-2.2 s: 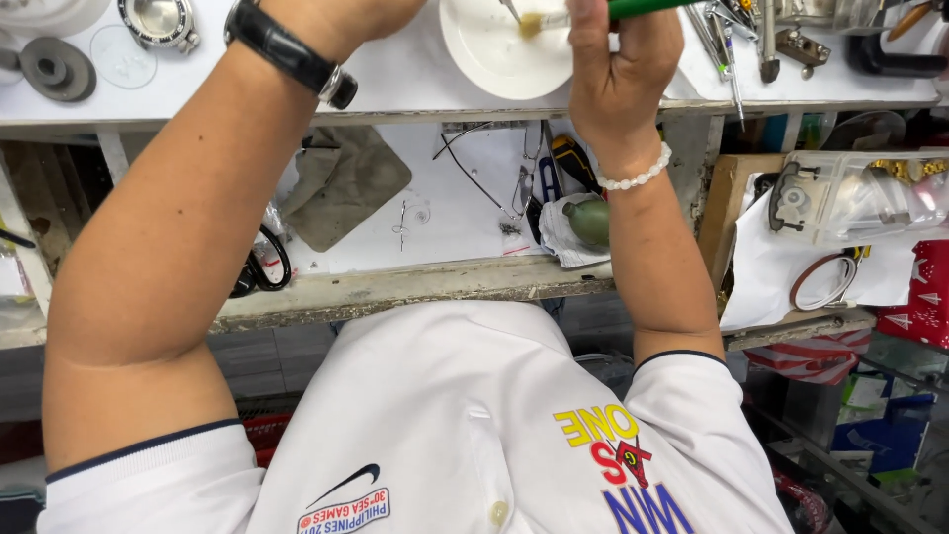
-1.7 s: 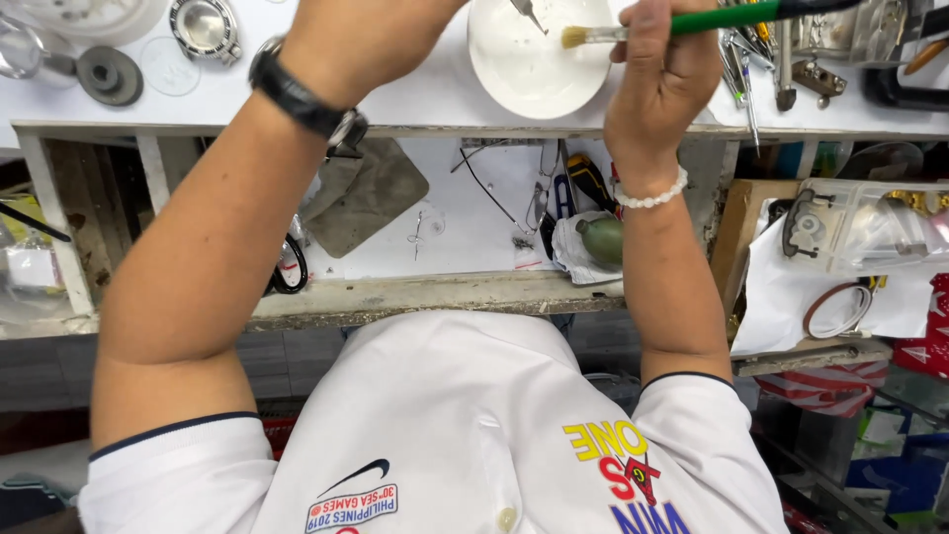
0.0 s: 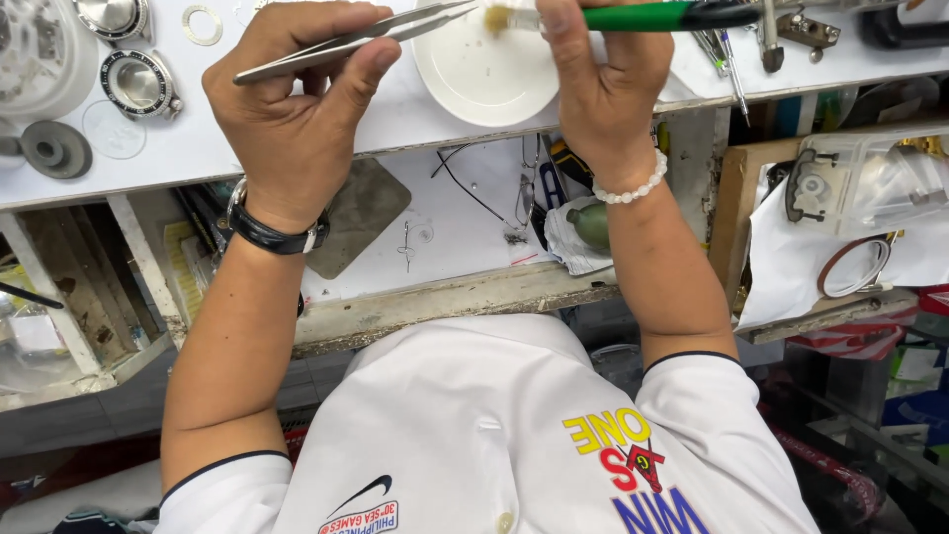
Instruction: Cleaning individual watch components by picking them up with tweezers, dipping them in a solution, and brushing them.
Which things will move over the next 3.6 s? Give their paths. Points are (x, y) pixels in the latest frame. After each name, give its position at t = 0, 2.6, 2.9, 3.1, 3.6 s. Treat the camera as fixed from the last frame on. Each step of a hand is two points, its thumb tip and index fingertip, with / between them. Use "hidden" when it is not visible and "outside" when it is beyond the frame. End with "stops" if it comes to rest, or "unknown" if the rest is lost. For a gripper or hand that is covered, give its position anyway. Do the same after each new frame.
metal tweezers: (356, 42) (397, 68) (391, 69) (341, 54) (251, 47)
green-handled brush: (641, 16) hidden hidden (661, 10) (651, 14)
left hand: (385, 42)/(365, 20) (431, 54)/(418, 59) (418, 61)/(403, 56) (367, 43)/(350, 35) (280, 33)/(263, 31)

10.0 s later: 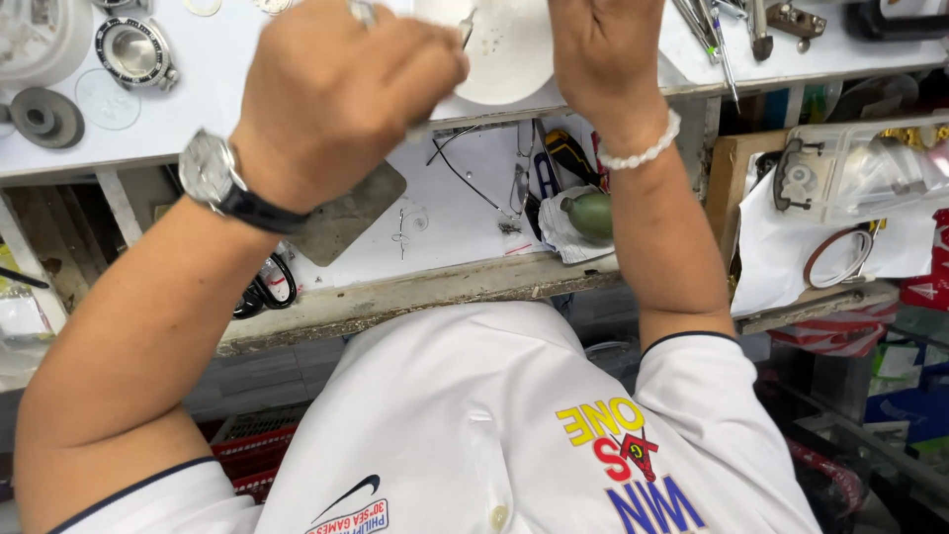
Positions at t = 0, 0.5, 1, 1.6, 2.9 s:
metal tweezers: (460, 42) (453, 68) (439, 79) (266, 41) (414, 22)
green-handled brush: hidden hidden outside outside (695, 2)
left hand: (446, 28)/(437, 69) (455, 79)/(426, 115) (438, 90)/(420, 116) (286, 0)/(276, 15) (433, 22)/(417, 1)

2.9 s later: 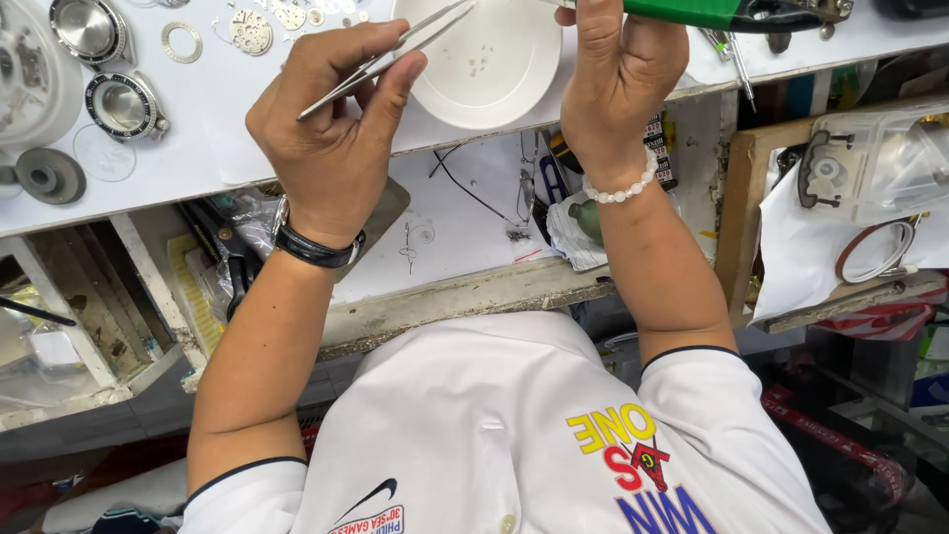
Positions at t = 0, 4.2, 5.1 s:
metal tweezers: (389, 58) (375, 93) (179, 68)
green-handled brush: (694, 7) (526, 5) outside
left hand: (409, 55)/(390, 36) (402, 84)/(380, 77) (216, 32)/(195, 44)

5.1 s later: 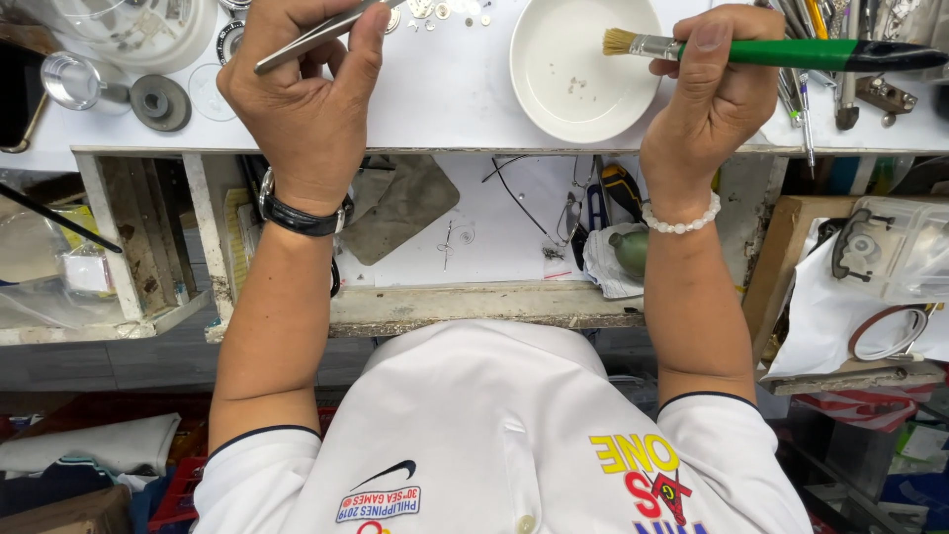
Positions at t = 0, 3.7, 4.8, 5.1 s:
metal tweezers: (334, 28) (498, 88) (302, 30) (303, 46)
green-handled brush: (771, 52) hidden (761, 72) (775, 85)
left hand: (377, 4)/(353, 11) (522, 93)/(509, 74) outside/(326, 13) (354, 18)/(329, 12)
right hand: (721, 30)/(687, 33) (746, 29)/(700, 44) (716, 46)/(683, 51) (738, 63)/(700, 58)

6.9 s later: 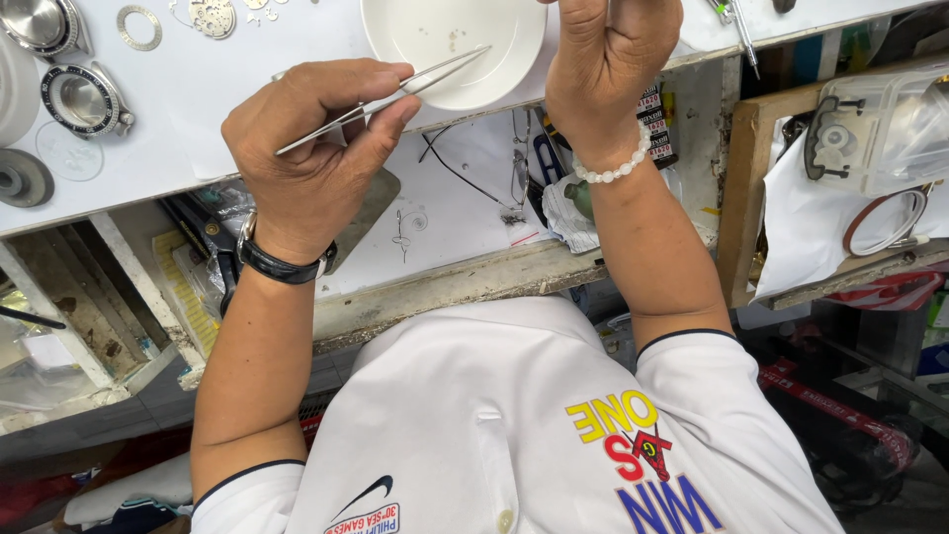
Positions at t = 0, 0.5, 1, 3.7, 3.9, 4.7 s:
metal tweezers: (384, 101) (365, 78) (240, 88) (357, 81) (336, 64) (329, 75)
left hand: (411, 94)/(393, 84) (386, 66)/(372, 58) (273, 67)/(255, 59) (385, 75)/(359, 60) (361, 58)/(338, 43) (355, 66)/(334, 54)

